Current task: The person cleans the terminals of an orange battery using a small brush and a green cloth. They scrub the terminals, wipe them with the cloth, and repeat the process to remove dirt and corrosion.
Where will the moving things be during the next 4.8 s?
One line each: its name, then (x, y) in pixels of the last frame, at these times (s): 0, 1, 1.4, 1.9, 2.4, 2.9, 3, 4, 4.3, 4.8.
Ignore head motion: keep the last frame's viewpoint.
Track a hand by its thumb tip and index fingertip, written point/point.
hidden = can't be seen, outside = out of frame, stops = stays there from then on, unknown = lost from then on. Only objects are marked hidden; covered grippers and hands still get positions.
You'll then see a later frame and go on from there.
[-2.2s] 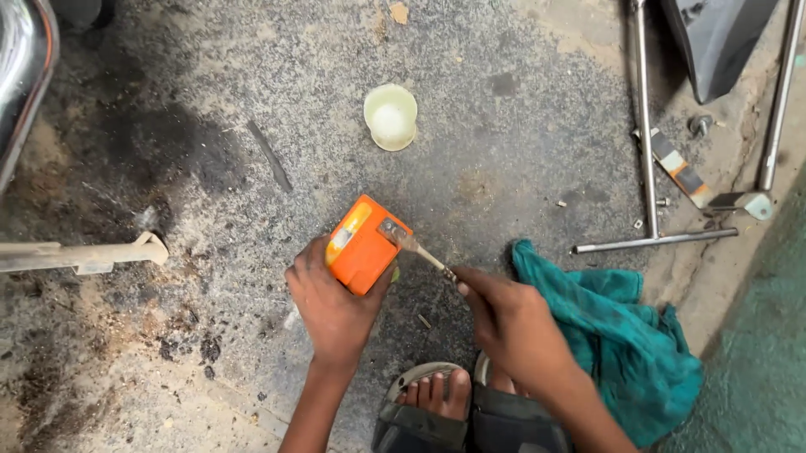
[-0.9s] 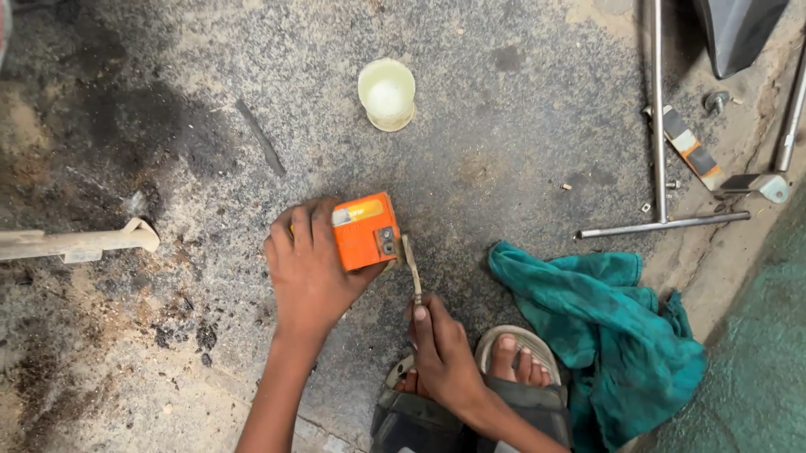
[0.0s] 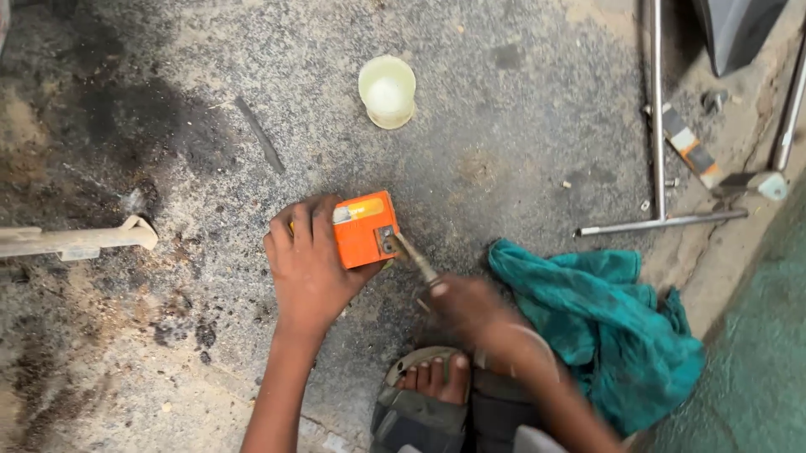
orange battery: (363, 230) (399, 230) (364, 215) (358, 218) (360, 219) (378, 218) (372, 219) (368, 213) (354, 210) (355, 206)
old toothbrush: (421, 264) (577, 194) (563, 198) (590, 242) (671, 206) (526, 206) (450, 242) (452, 244) (422, 240) (411, 221)
left hand: (380, 261)/(332, 200) (408, 272)/(398, 239) (394, 239)/(323, 208) (380, 240)/(314, 204) (382, 243)/(317, 205) (384, 258)/(337, 210) (384, 263)/(341, 214) (375, 250)/(325, 201) (368, 241)/(311, 192) (368, 237)/(311, 186)
right hand: (450, 286)/(445, 272) (566, 226)/(551, 214) (568, 231)/(559, 220) (618, 252)/(612, 237) (682, 216)/(684, 205) (528, 236)/(522, 231) (473, 266)/(467, 260) (468, 262)/(466, 257) (442, 259)/(440, 243) (440, 250)/(435, 237)

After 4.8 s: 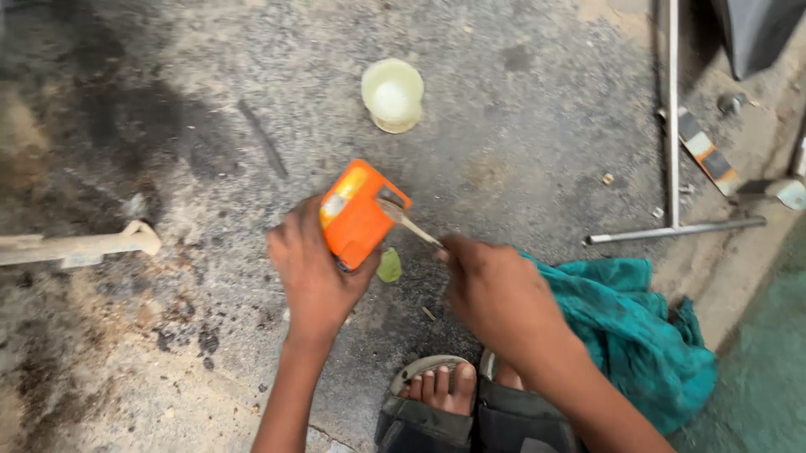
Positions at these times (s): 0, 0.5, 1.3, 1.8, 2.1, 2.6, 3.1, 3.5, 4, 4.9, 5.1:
orange battery: (361, 214) (363, 212) (363, 239) (361, 238) (364, 237) (368, 231) (361, 223) (360, 228) (366, 231) (378, 248) (378, 245)
old toothbrush: (418, 230) (458, 285) (419, 283) (403, 295) (409, 293) (423, 284) (508, 227) (423, 249) (427, 241) (493, 214) (470, 222)
left hand: (374, 245)/(316, 194) (371, 251)/(319, 192) (337, 268)/(380, 209) (358, 276)/(374, 205) (356, 276)/(374, 204) (375, 262)/(372, 198) (368, 264)/(364, 190) (364, 266)/(351, 186) (365, 261)/(353, 186) (356, 267)/(338, 192) (362, 270)/(337, 192)
right hand: (448, 261)/(443, 247) (485, 291)/(490, 293) (460, 302)/(447, 286) (429, 327)/(427, 313) (448, 336)/(436, 292) (444, 307)/(456, 304) (510, 258)/(513, 270) (421, 281)/(424, 294) (419, 271)/(420, 285) (498, 254)/(496, 238) (479, 262)/(478, 244)

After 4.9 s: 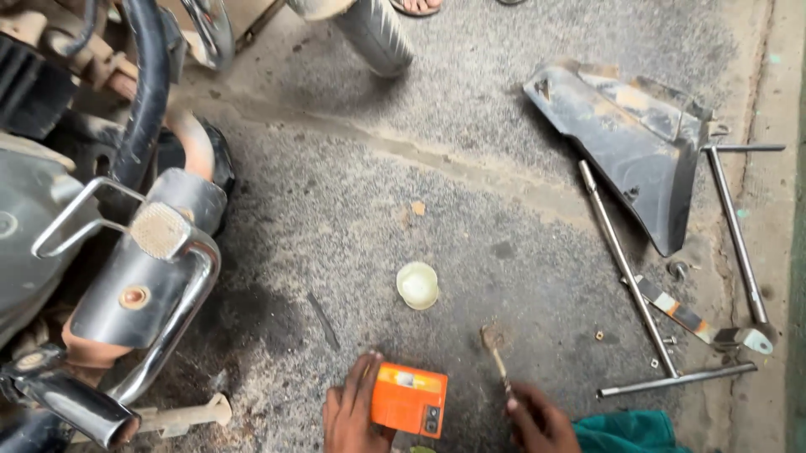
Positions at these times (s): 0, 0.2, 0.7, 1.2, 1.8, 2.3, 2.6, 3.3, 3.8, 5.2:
orange battery: (407, 400) (407, 398) (418, 363) (418, 356) (431, 349) (438, 344) (435, 343) (442, 343) (443, 349) (440, 357)
old toothbrush: (501, 367) (484, 377) (488, 383) (479, 371) (472, 389) (555, 344) (477, 374) (486, 404) (496, 430) (488, 433)
left hand: (390, 421)/(375, 354) (395, 423)/(374, 355) (428, 390)/(377, 345) (427, 386)/(382, 341) (445, 378)/(393, 353) (456, 375)/(399, 349) (456, 377)/(398, 348) (464, 386)/(410, 352) (464, 399)/(409, 359) unknown
right hand: (513, 405)/(509, 391) (498, 415)/(495, 398) (510, 414)/(511, 406) (501, 408)/(501, 393) (504, 418)/(497, 401) (573, 372)/(571, 363) (484, 409)/(484, 404) (513, 439)/(524, 423) (539, 440)/(528, 410) (533, 452)/(512, 429)

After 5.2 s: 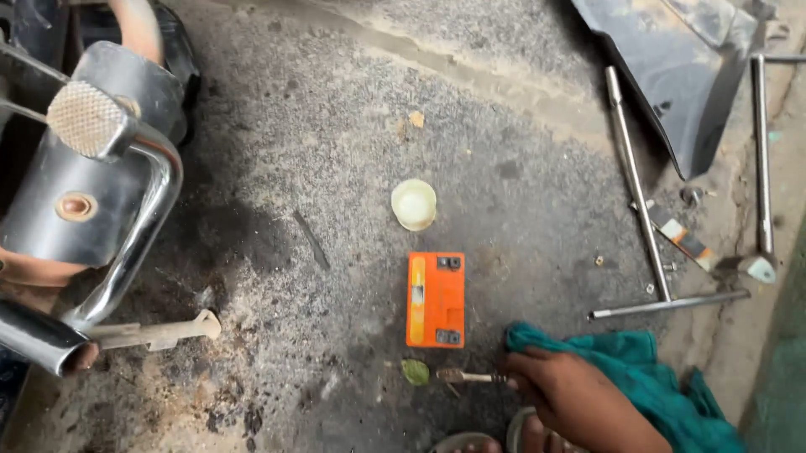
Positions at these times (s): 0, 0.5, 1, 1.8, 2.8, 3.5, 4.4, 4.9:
orange battery: (436, 299) (436, 299) (436, 299) (433, 312) (449, 299) (443, 299) (452, 293) (452, 292)
old toothbrush: (479, 376) (504, 341) (536, 359) (471, 388) (531, 322) (606, 265) (513, 303) (506, 319)
right hand: (522, 397)/(503, 374) (527, 354)/(519, 343) (546, 361)/(544, 350) (503, 403)/(496, 389) (572, 324)/(555, 309) (601, 297)/(601, 285) (516, 339)/(516, 326) (509, 350)/(525, 350)

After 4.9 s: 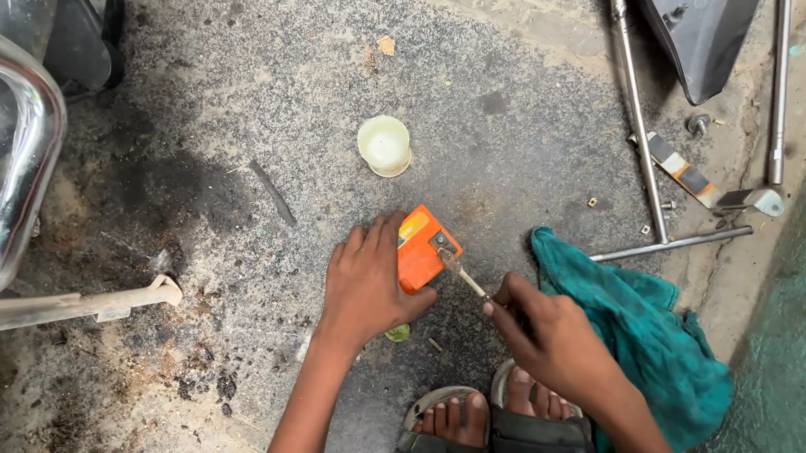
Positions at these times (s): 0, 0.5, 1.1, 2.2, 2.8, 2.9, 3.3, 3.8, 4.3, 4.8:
orange battery: (423, 249) (423, 261) (418, 258) (407, 266) stops
old toothbrush: (471, 283) (476, 243) (472, 229) (496, 329) stops
green cloth: (645, 337) (645, 337) (645, 337) (602, 316) (596, 325) (590, 326) (589, 325) (605, 326) (609, 325) (566, 349)
left hand: (430, 294)/(395, 211) (419, 303)/(408, 219) (416, 304)/(413, 221) (498, 344)/(478, 300) (493, 343)/(472, 335) (488, 336)/(461, 310) (464, 300)/(465, 300) (453, 293)/(462, 296) (467, 290)/(473, 303) (472, 350)/(473, 354)
right hand: (485, 309)/(502, 308) (509, 240)/(505, 229) (520, 224)/(513, 215) (524, 263)/(522, 243) (470, 270)/(468, 250) (472, 269)/(470, 251) (462, 258)/(468, 245) (454, 266)/(463, 246) (455, 244)/(459, 233) (492, 283)/(491, 268)

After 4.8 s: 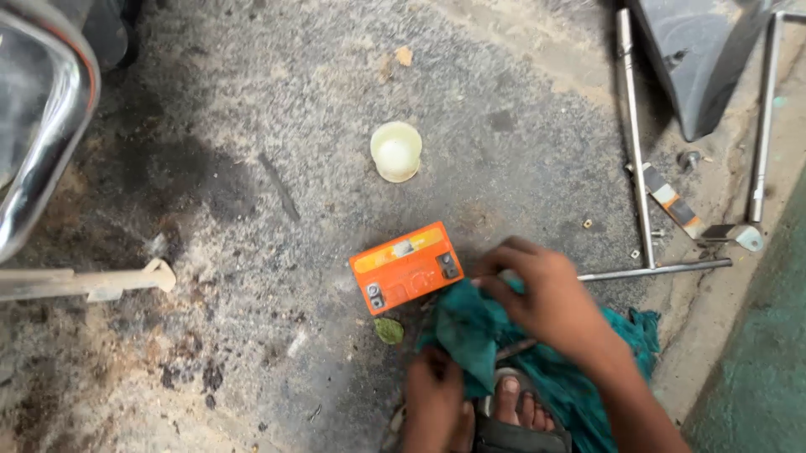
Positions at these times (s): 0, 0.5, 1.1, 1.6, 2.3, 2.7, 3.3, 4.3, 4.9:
green cloth: (554, 359) (552, 353) (593, 323) (580, 341) (496, 333) (500, 309) (561, 325) (469, 359) (565, 362)
thin dark metal strip: hidden hidden hidden (216, 365) (216, 365) (216, 365) (230, 367) outside hidden
left hand: (453, 349)/(454, 353) (476, 357)/(457, 341) (435, 311)/(435, 309) (431, 304)/(394, 245) (277, 371)/(264, 371) (245, 410)/(225, 410) (252, 405)/(234, 409) (316, 406)/(319, 383) (400, 408)/(402, 387)
right hand: (483, 286)/(483, 270) (520, 324)/(534, 302) (496, 311)/(497, 307) (497, 296)/(504, 281) (503, 348)/(484, 327) (509, 340)/(507, 299) (633, 264)/(641, 243) (508, 421)/(513, 405) (448, 405)/(436, 371)

